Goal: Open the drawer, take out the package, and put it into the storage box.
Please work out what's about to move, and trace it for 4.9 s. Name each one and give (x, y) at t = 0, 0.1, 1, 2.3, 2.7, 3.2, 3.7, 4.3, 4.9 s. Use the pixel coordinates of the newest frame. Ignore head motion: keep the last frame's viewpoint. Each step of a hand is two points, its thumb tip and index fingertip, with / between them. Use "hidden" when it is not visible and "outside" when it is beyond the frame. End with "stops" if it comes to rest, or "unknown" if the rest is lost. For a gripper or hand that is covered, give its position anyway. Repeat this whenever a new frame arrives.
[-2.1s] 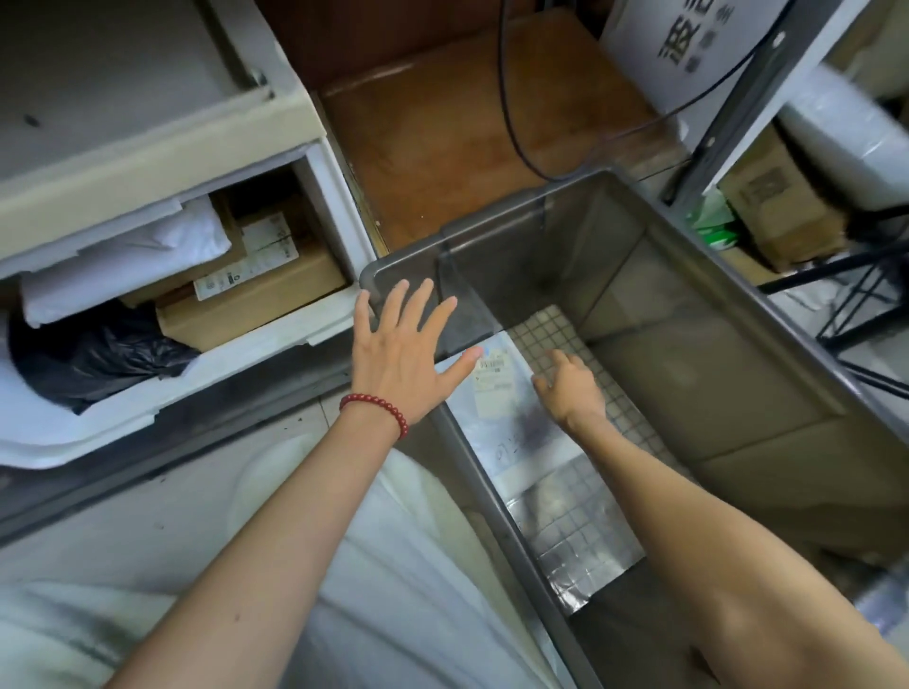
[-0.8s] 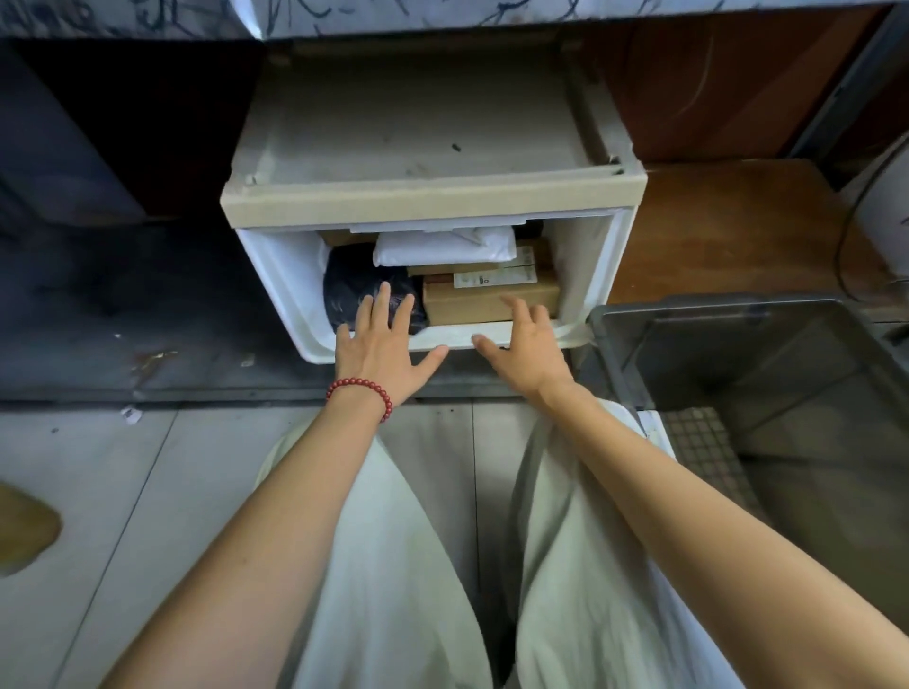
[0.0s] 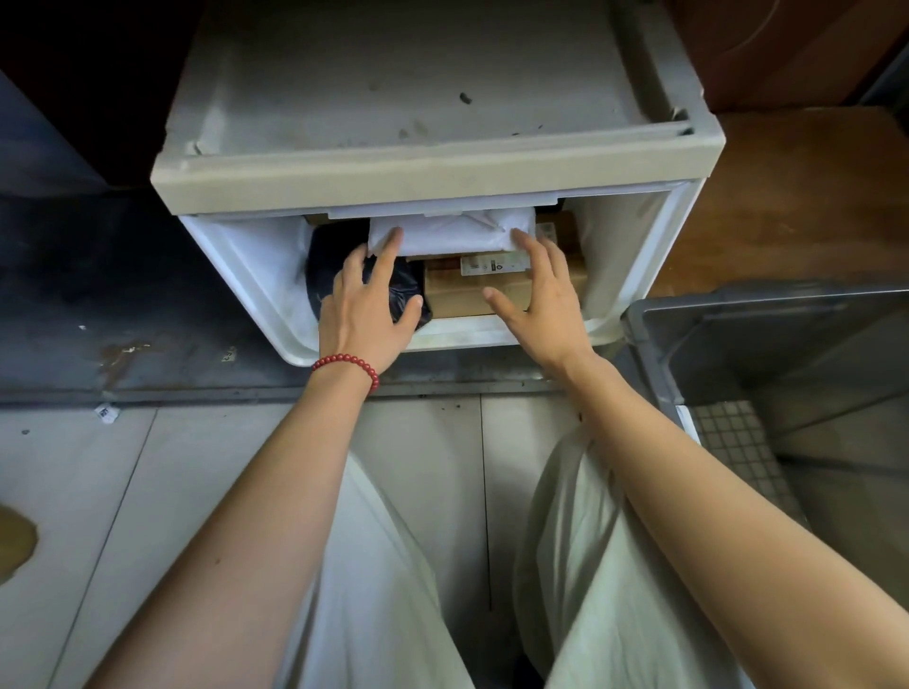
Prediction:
large white bubble mailer: (449, 234) (448, 238) (449, 271) (451, 289) (445, 309) (432, 330) (424, 368) (410, 358) (390, 361)
small white padded envelope: hidden hidden (478, 236) (478, 236) (478, 236) (478, 236) (454, 253) (462, 252) (515, 291)
left hand: (415, 292)/(392, 226) (422, 292)/(393, 227) (430, 335)/(400, 276) (449, 312)/(371, 253) (440, 341)/(361, 281) (412, 355)/(369, 293) (396, 378)/(357, 312) (383, 368)/(343, 307) (358, 379)/(319, 316)
right hand: (489, 285)/(516, 229) (490, 284)/(516, 233) (475, 318)/(502, 273) (510, 263)/(532, 231) (506, 288)/(524, 246) (482, 314)/(508, 254) (461, 285)/(467, 253) (440, 289)/(452, 267) (458, 327)/(503, 293)

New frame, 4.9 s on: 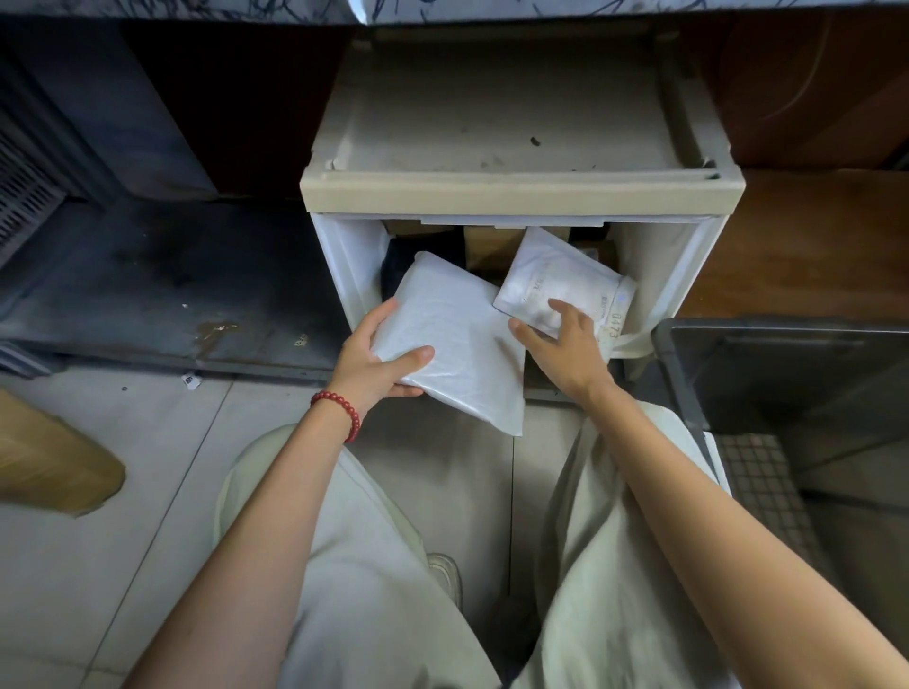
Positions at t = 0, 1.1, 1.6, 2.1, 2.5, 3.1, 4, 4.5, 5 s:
large white bubble mailer: (454, 341) (427, 393) (525, 314) outside outside (799, 526) (772, 483) (768, 496) (768, 496)
small white padded envelope: (564, 291) hidden (542, 453) stops
left hand: (432, 348)/(404, 299) (392, 376)/(368, 377) (498, 275)/(467, 261) outside/(889, 212) outside/(908, 306) (774, 434)/(780, 399) (773, 420)/(774, 390) (669, 353)/(669, 313) (501, 395)/(492, 358)
right hand: (512, 320)/(550, 300) (489, 367)/(477, 391) (582, 320)/(592, 297) outside outside (851, 554)/(866, 570) (806, 486)/(824, 485) (766, 376)/(783, 352) (570, 389)/(575, 375)

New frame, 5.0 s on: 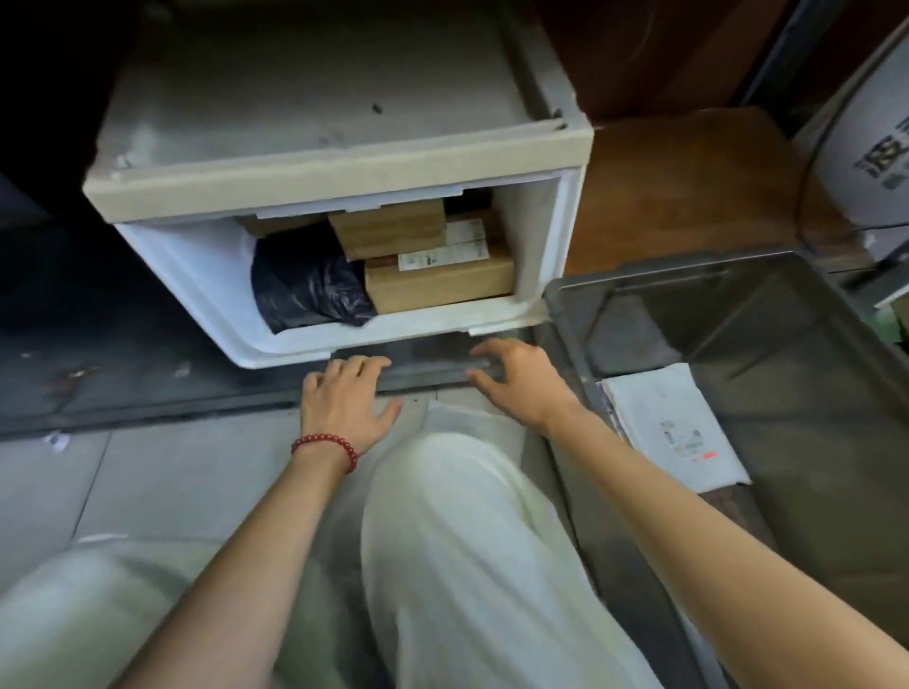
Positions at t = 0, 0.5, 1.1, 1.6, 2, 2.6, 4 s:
small white padded envelope: (476, 425) (463, 437) (462, 443) (424, 383) (369, 363) (471, 320) (740, 412)
left hand: (400, 391)/(385, 352) (425, 438)/(411, 401) (442, 467)/(422, 425) (406, 425)/(375, 364) (312, 379)/(285, 351) (414, 298)/(382, 266) (674, 387)/(684, 346)
right hand: (467, 371)/(473, 354) (488, 455)/(505, 423) (477, 454)/(511, 432) (437, 416)/(479, 382) (431, 376)/(445, 351) (543, 316)/(542, 333) (736, 472)/(781, 494)

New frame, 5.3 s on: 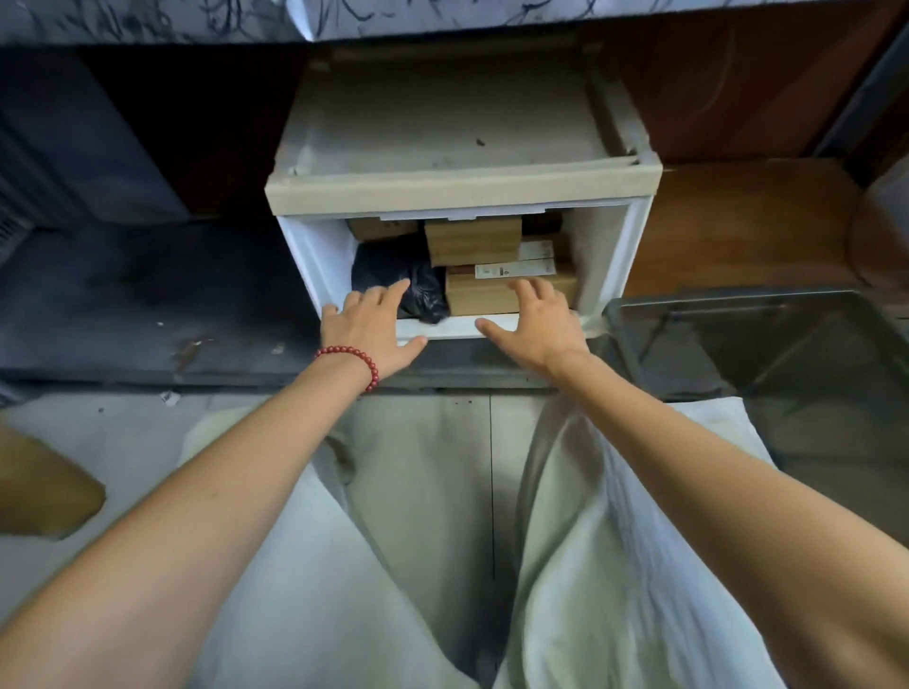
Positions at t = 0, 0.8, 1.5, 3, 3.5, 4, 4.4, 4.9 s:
small cardboard box with scribbled label: (473, 240) (473, 240) (479, 256) (456, 331) (448, 339) (456, 339) (446, 335) (456, 330)
left hand: (422, 327)/(401, 269) (445, 301)/(413, 233) (472, 290)/(424, 262) (450, 334)/(411, 310) (440, 327)/(380, 304) (445, 335)/(405, 325) (441, 333)/(390, 306) (445, 336)/(405, 317)
right hand: (479, 315)/(511, 276) (491, 280)/(534, 241) (487, 290)/(532, 267) (485, 306)/(490, 300) (489, 309)/(493, 303) (497, 301)/(509, 321) (489, 327)/(518, 308) (502, 300)/(503, 312)

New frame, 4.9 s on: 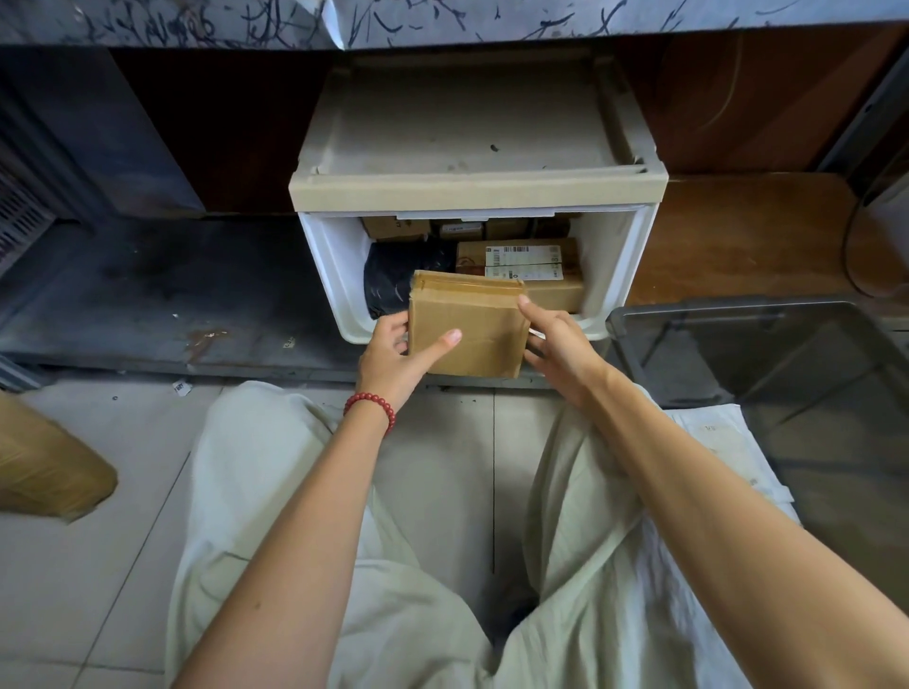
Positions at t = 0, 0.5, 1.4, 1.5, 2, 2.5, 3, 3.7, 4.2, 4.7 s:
small cardboard box with scribbled label: (467, 325) (471, 322) (818, 330) (863, 370) (807, 538) (725, 611) (756, 619) stops
left hand: (456, 331)/(418, 312) (465, 341)/(424, 322) (740, 346)/(665, 289) (786, 389)/(725, 298) (774, 477)/(765, 423) (752, 440)/(740, 402) (677, 369)/(660, 325) (432, 328)/(403, 280) (429, 307)/(409, 271) (486, 281)/(448, 261)
right hand: (511, 299)/(511, 311) (527, 294)/(527, 308) (806, 338)/(838, 321) (852, 379)/(889, 367) (834, 534)/(848, 527) (750, 623)/(757, 594) (720, 432)/(738, 412) (479, 322)/(500, 295) (493, 290)/(527, 260) (522, 268)/(576, 277)

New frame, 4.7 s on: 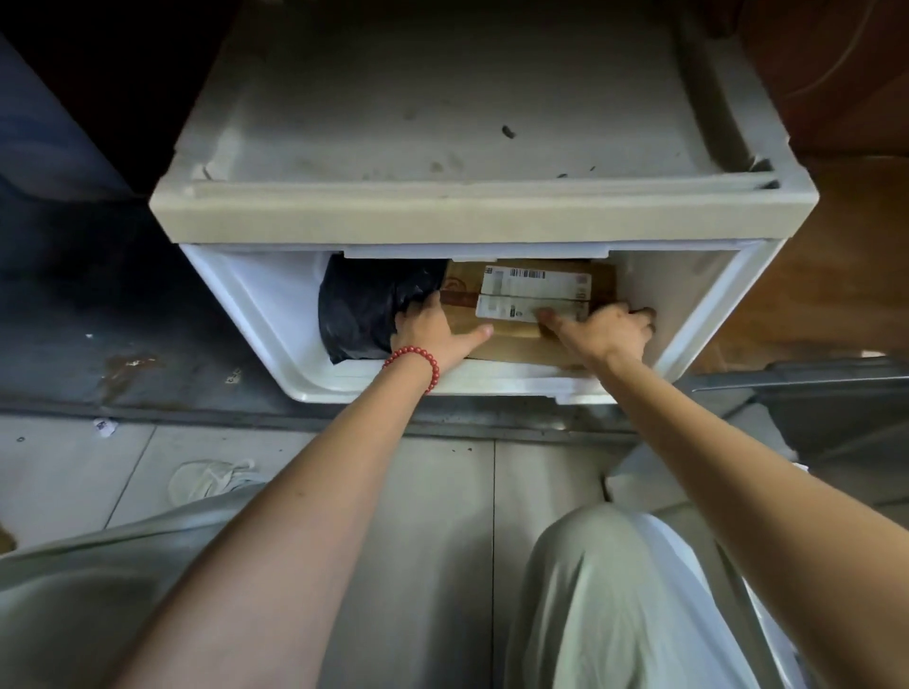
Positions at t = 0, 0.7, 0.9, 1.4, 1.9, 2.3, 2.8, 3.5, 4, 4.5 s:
long cardboard box with red tape: (525, 305) (481, 420) (396, 454) hidden hidden hidden (16, 273) outside outside outside
left hand: (488, 323)/(436, 286) (408, 461)/(335, 400) (234, 578)/(122, 444) unknown
right hand: (541, 305)/(614, 313) (537, 420)/(632, 368) (497, 474)/(633, 361) unknown

